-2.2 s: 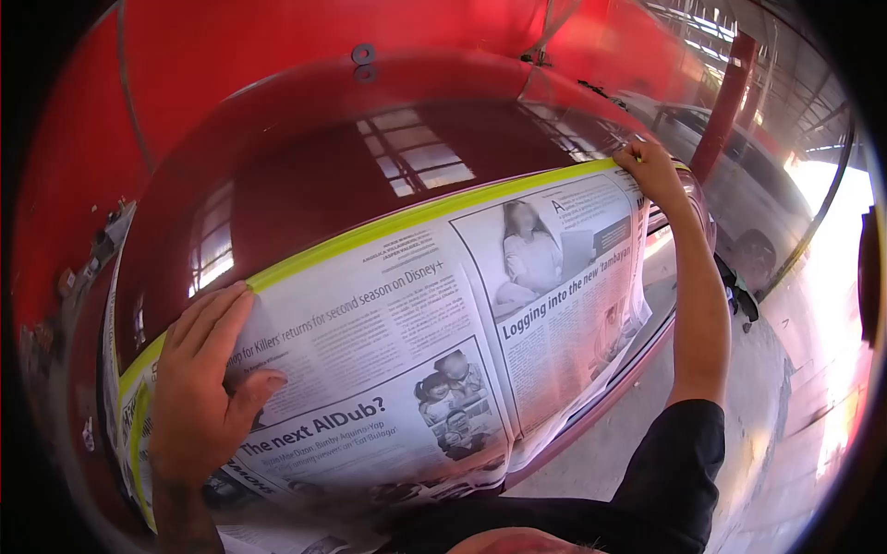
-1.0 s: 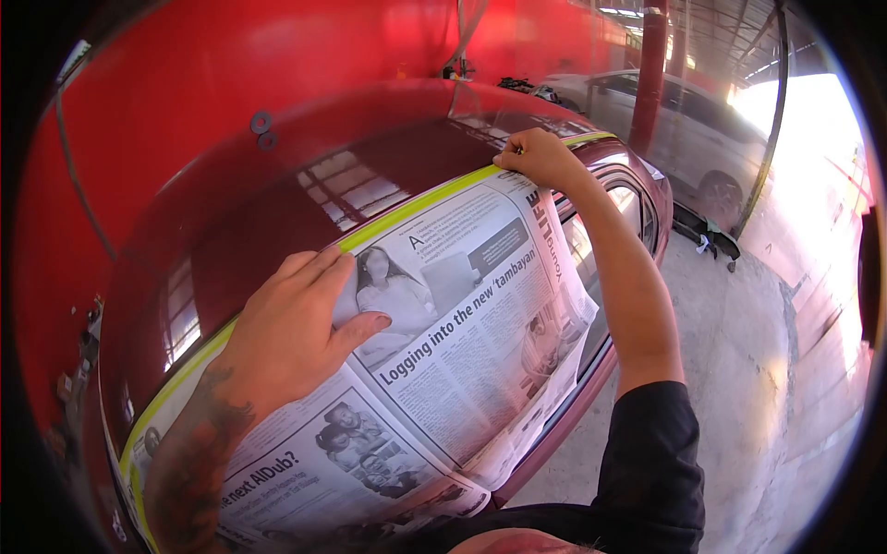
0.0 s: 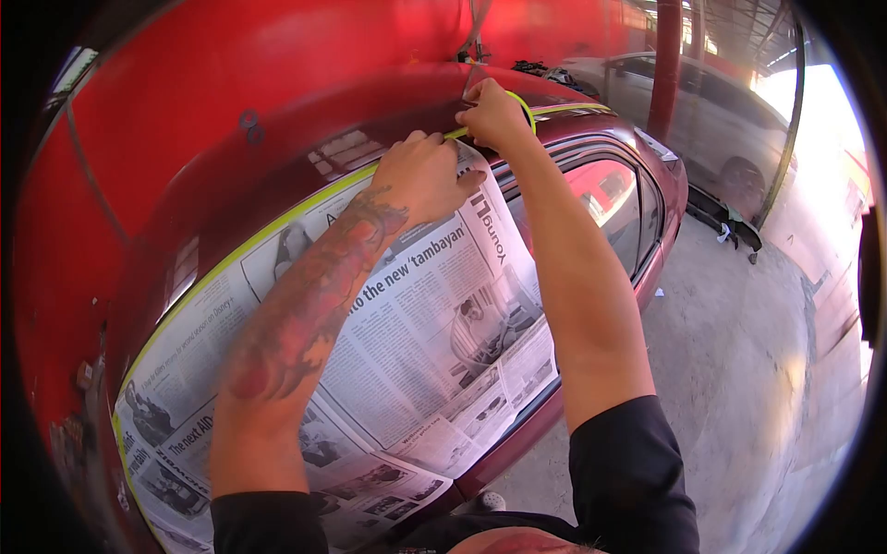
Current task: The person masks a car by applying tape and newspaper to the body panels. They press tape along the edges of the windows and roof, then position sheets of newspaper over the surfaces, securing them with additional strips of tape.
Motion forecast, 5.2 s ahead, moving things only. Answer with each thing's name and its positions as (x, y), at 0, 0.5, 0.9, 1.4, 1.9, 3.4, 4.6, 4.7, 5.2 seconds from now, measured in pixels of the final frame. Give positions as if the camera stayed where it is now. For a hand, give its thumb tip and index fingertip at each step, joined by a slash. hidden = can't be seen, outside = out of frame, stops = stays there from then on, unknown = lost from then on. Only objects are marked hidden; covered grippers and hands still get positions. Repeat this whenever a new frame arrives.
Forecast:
roll of yellow-green masking tape: (518, 115) (607, 365) (502, 502) outside outside outside outside outside outside
left hand: (473, 176)/(448, 155) (317, 246)/(299, 243) (128, 378)/(133, 379) (176, 518)/(155, 507) outside (102, 379)/(105, 379) (136, 462)/(126, 437) (142, 468)/(132, 444) (203, 505)/(192, 487)
right hand: (457, 113)/(475, 99) (582, 362)/(607, 333) (496, 503)/(513, 468) outside outside outside outside outside outside/(293, 552)

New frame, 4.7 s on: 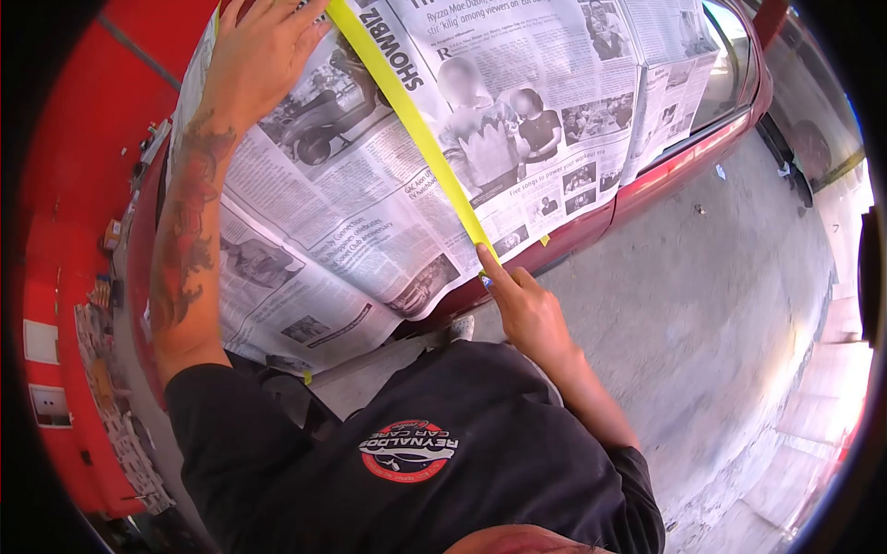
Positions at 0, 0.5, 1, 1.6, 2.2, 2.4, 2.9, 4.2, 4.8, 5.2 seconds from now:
roll of yellow-green masking tape: (489, 274) (482, 263) (537, 308) (525, 306) (515, 303) (513, 311) hidden hidden hidden hidden
left hand: (316, 31)/outside (377, 130)/(396, 73) (392, 161)/(413, 98) (453, 258)/(472, 207) (468, 281)/(484, 242) (472, 284)/(489, 246) (479, 297)/(503, 265) (491, 332)/(511, 301) (462, 276)/(475, 222) (400, 129)/(364, 54)
right hand: (499, 293)/(485, 249) (488, 273)/(477, 230) (529, 323)/(519, 289) (502, 286)/(496, 261) (512, 291)/(519, 272) (514, 287)/(517, 275) (509, 280)/(506, 277) (529, 322)/(531, 323) (567, 356)/(569, 355) (582, 382)/(583, 381)

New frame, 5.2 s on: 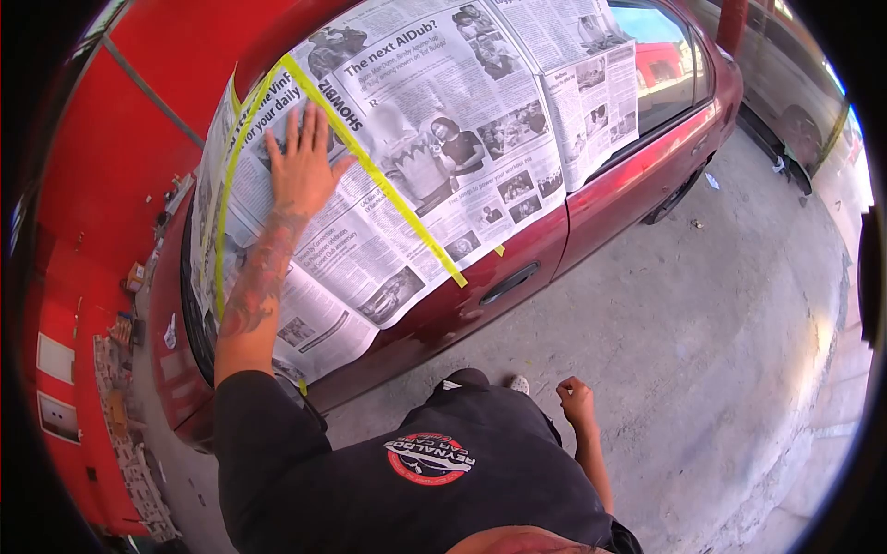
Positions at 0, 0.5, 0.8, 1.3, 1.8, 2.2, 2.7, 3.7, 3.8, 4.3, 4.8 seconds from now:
roll of yellow-green masking tape: hidden hidden hidden hidden (656, 483) (686, 410) (716, 311) (713, 222) (712, 222) (693, 208) (682, 206)
left hand: (348, 157)/(320, 109) (305, 56)/(292, 43) (306, 54)/(291, 40) (509, 361)/(509, 362) (648, 440)/(645, 439) (681, 398)/(675, 396) (718, 295)/(712, 289) (708, 216)/(704, 214) (707, 212)/(702, 210) (692, 206)/(686, 206) (684, 206)/(678, 207)
right hand: (560, 388)/(563, 387) (549, 424)/(553, 422) (527, 446)/(530, 442) (549, 472)/(553, 466) (663, 470)/(666, 463) (690, 399)/(691, 389) (719, 297)/(715, 283) (708, 220)/(696, 203) (706, 220)/(694, 207) (692, 211)/(680, 208) (680, 211)/(674, 210)

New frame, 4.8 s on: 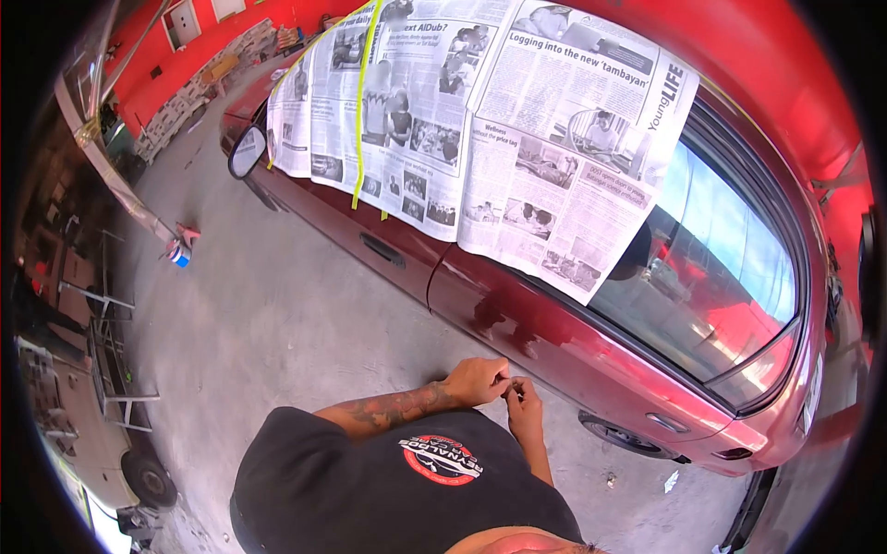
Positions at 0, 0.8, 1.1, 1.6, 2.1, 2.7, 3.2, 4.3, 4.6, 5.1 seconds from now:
roll of yellow-green masking tape: (513, 388) (518, 396) (511, 391) (505, 402) (506, 405) (518, 407) (529, 398) (562, 422) (585, 449) (622, 467)
left hand: (507, 384)/(503, 377) (219, 517)/(244, 537) outside outside outside (481, 326)/(492, 314) (526, 396)/(537, 379) (562, 412)/(562, 408) (586, 443)/(588, 437) (631, 467)/(633, 461)
right hand: (509, 389)/(509, 381) (517, 399)/(518, 400) (511, 396)/(515, 394) (505, 408)/(509, 405) (508, 410)/(510, 408) (514, 412)/(520, 404) (523, 405)/(531, 398) (553, 425)/(576, 409) (579, 450)/(589, 441) (614, 472)/(620, 464)

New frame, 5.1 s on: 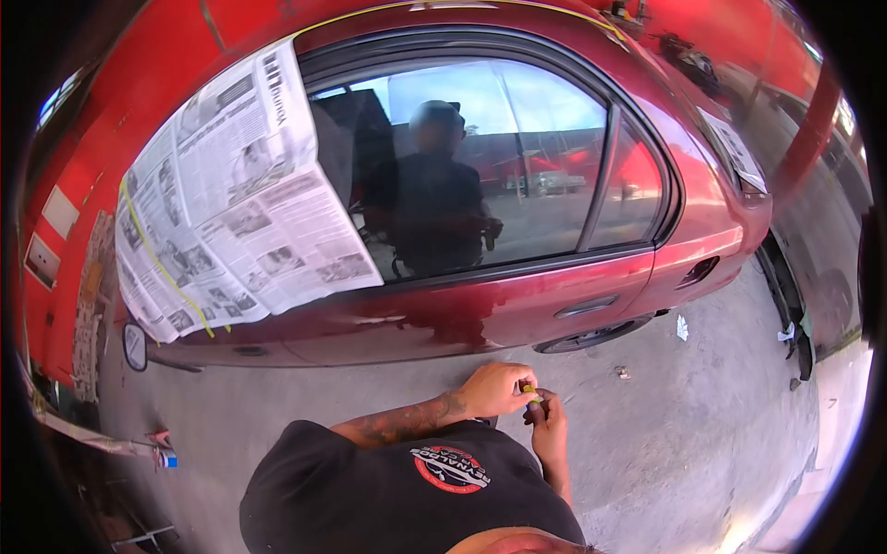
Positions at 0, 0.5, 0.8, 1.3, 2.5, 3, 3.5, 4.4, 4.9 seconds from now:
roll of yellow-green masking tape: (531, 397) (645, 309) (694, 267) (773, 149) (757, 135) (771, 124) (778, 153) (828, 186) (838, 145)
newspaper sheet with NEWS heading: (733, 150) (733, 150) (733, 150) (733, 150) (735, 123) (745, 112) (754, 140) (785, 130) (758, 106)
left hand: (533, 394)/(531, 387) (647, 293)/(647, 291) (678, 244)/(677, 240) (728, 175)/(727, 170) (756, 247)/(750, 243) (759, 226)/(757, 221) (755, 160)/(740, 152) (767, 8)/outside unknown
right hand: (533, 404)/(534, 392) (645, 319)/(654, 306) (698, 268)/(703, 260) (750, 140)/(757, 134) (738, 131)/(745, 142) (757, 131)/(758, 126) (773, 156)/(774, 160) (832, 172)/(830, 169) unknown

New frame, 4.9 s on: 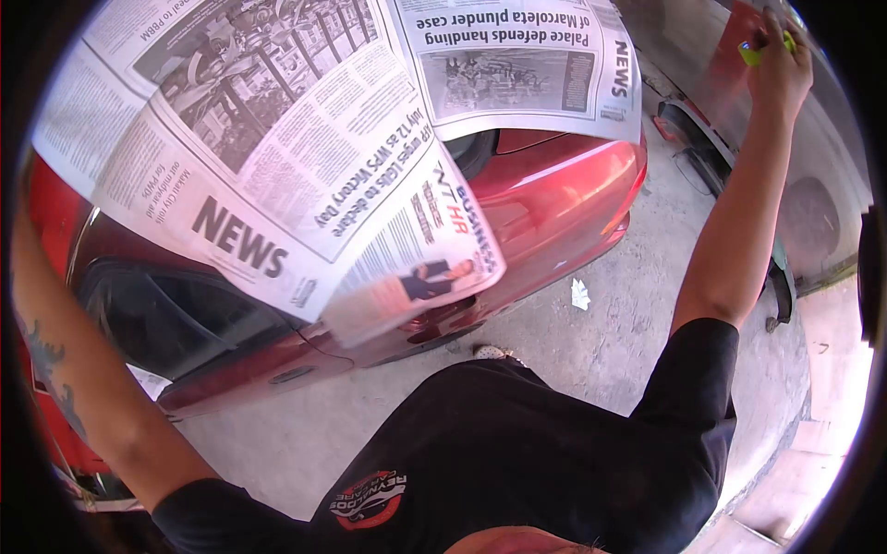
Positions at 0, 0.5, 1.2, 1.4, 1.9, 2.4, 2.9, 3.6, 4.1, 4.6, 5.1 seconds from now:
roll of yellow-green masking tape: (765, 48) (532, 235) outside outside outside outside outside outside (309, 35) (356, 10) (315, 9)
newspaper sheet with NEWS heading: (360, 111) (285, 150) (241, 94) (232, 84) (228, 63) (236, 28) (183, 177) (263, 106) (342, 85) (342, 85) (261, 106)
right hand: (770, 18)/(770, 24) (472, 260)/(492, 214) outside outside outside outside (419, 85)/(354, 14) (329, 51)/(309, 39) (338, 54)/(307, 20) outside outside

